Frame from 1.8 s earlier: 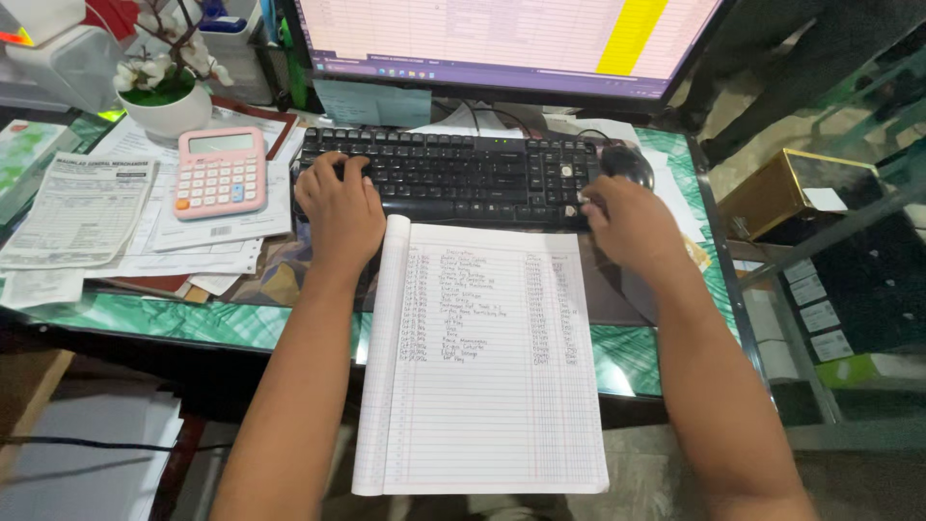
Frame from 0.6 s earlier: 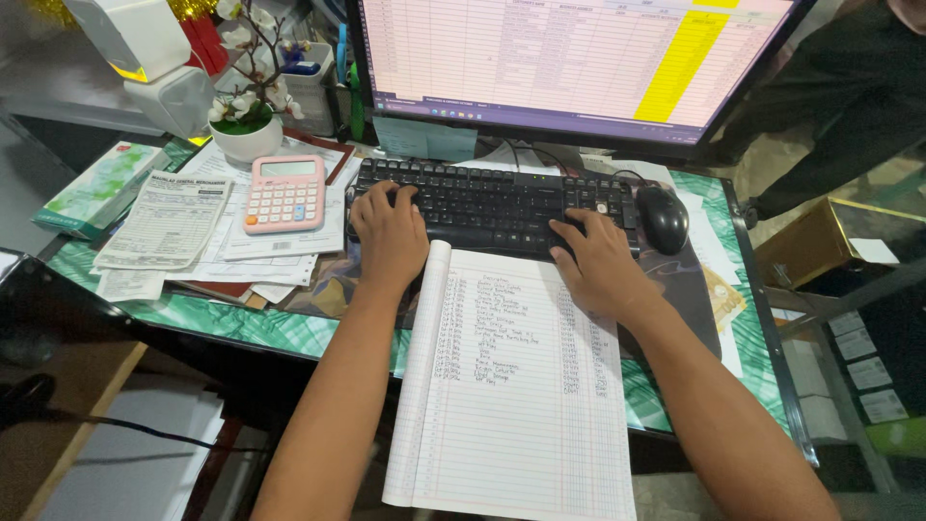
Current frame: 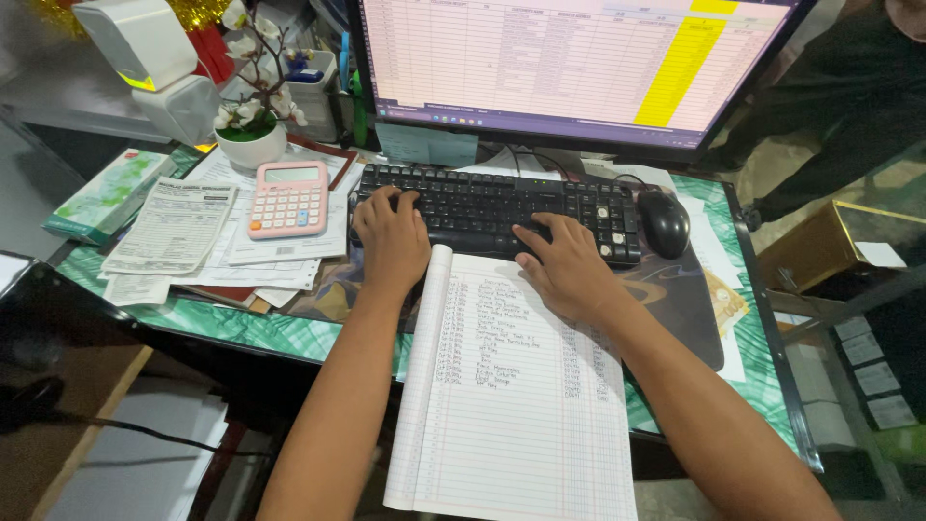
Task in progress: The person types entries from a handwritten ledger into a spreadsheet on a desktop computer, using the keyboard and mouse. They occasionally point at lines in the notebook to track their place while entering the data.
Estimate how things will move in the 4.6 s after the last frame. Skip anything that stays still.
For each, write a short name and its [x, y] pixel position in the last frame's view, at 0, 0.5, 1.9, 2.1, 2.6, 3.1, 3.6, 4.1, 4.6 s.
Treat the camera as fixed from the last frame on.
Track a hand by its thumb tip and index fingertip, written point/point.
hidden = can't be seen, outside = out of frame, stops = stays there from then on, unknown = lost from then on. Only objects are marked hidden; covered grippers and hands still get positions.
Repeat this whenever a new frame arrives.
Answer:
right hand: [520, 261]/[518, 231] [569, 254]/[559, 236] [624, 256]/[605, 245] [630, 254]/[611, 253] [563, 260]/[558, 236] [509, 251]/[519, 218] [629, 251]/[612, 239] [624, 258]/[607, 257] [613, 254]/[601, 235]

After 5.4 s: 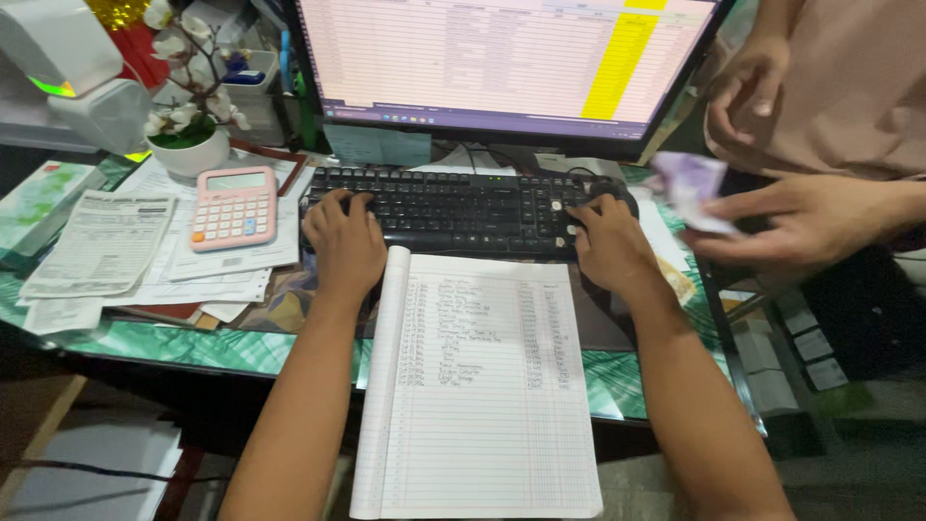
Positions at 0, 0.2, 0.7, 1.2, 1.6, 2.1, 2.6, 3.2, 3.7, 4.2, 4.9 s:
right hand: [578, 232]/[572, 211] [572, 231]/[565, 207] [557, 234]/[546, 208] [553, 229]/[543, 211] [559, 230]/[505, 245] [579, 185]/[567, 186] [552, 223]/[540, 207] [546, 226]/[536, 208] [547, 227]/[537, 208] [549, 227]/[539, 210] [567, 213]/[553, 202]

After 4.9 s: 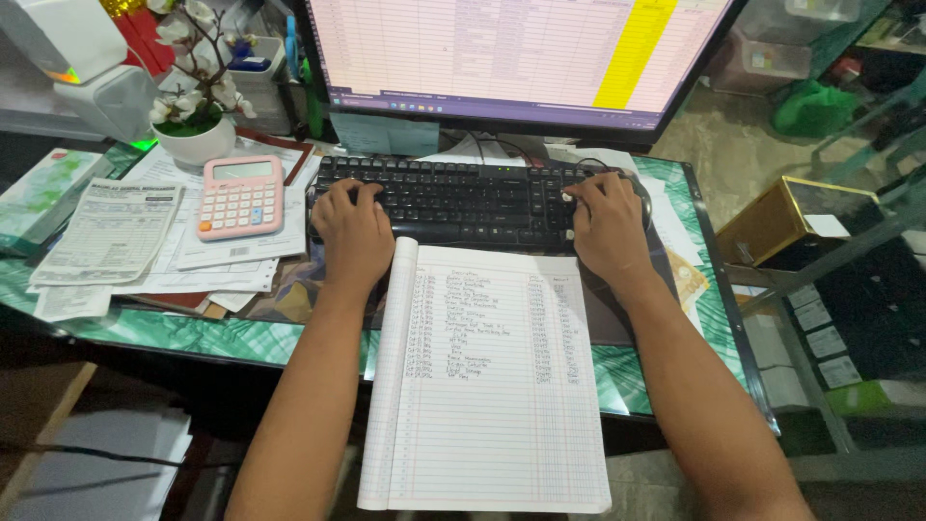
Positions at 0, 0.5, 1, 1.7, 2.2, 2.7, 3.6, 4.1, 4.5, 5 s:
right hand: [582, 207]/[568, 195] [573, 213]/[560, 206] [567, 220]/[559, 212] [587, 216]/[577, 204] [598, 217]/[578, 198] [580, 225]/[565, 223] [574, 228]/[563, 235] [566, 235]/[555, 240] stops

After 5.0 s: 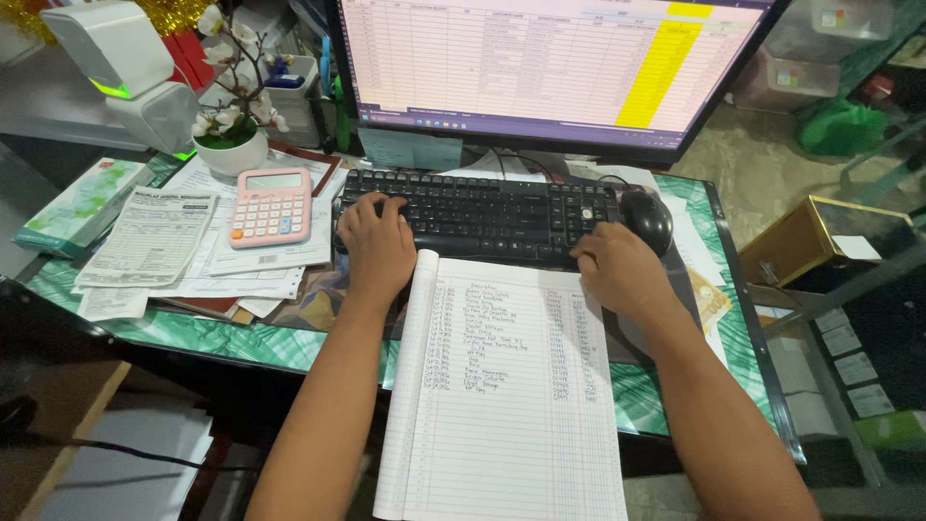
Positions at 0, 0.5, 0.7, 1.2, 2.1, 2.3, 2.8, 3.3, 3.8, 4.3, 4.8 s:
right hand: [585, 251]/[577, 255] [590, 253]/[581, 254] [593, 248]/[584, 247] [566, 263]/[552, 242] [438, 245]/[441, 223] [447, 244]/[448, 222] [451, 248]/[450, 218] [452, 247]/[451, 218] [453, 249]/[454, 220] [653, 269]/[682, 249] [687, 282]/[696, 286]

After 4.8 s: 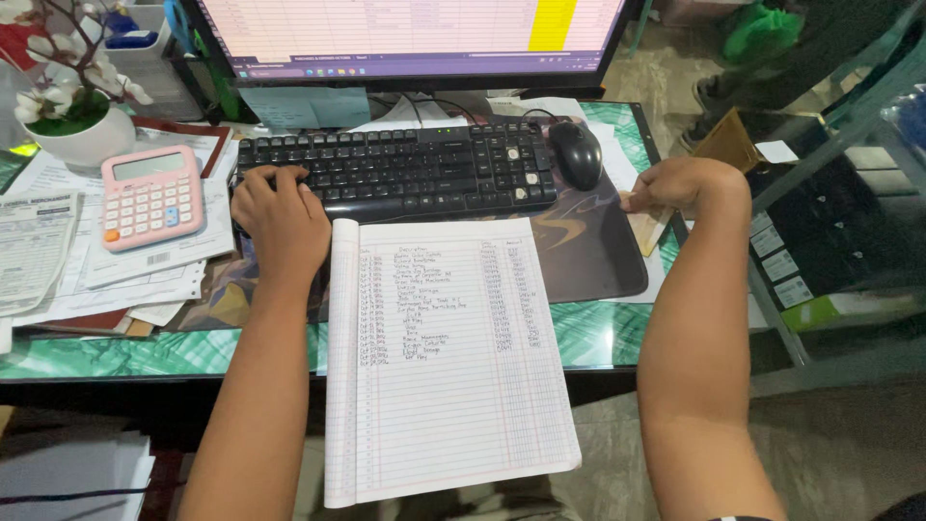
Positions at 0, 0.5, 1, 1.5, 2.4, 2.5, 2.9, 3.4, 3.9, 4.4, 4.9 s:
yellow banknote: [647, 221] [647, 202] [648, 204] [638, 218] [632, 206] stops
right hand: [624, 206]/[634, 209] [652, 187]/[650, 185] [644, 185]/[658, 189] [613, 189]/[622, 191] [403, 214]/[399, 186] [395, 223]/[386, 196] [397, 217]/[387, 186] [387, 351]/[419, 297] [397, 316]/[438, 279] [367, 332]/[409, 306] [362, 349]/[403, 313]

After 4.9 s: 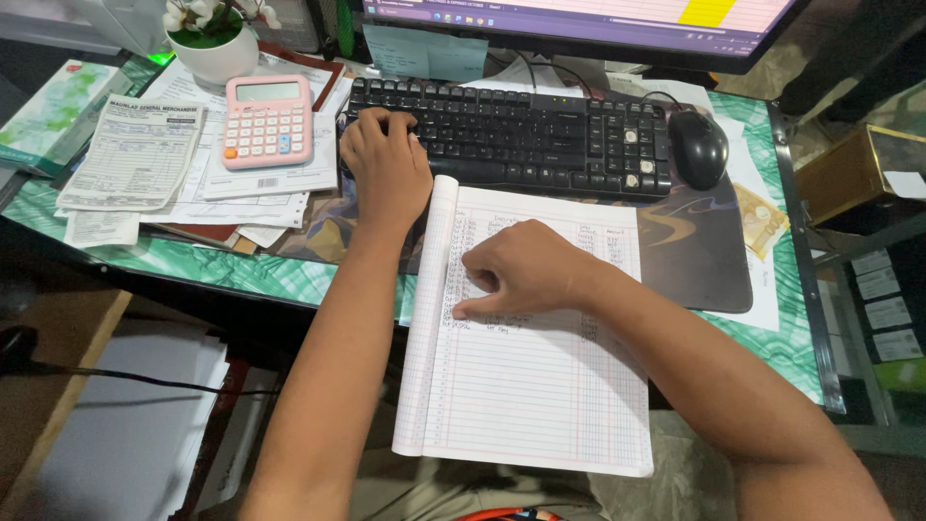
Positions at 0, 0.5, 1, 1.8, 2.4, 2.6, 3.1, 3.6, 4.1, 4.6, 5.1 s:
right hand: [461, 317]/[506, 290] [477, 324]/[510, 294] [503, 326]/[512, 297] [463, 313]/[510, 288] [465, 330]/[506, 288] [485, 335]/[504, 288] [495, 333]/[498, 282] [469, 308]/[496, 274] [458, 319]/[488, 273] [465, 324]/[490, 274] [490, 332]/[502, 275]

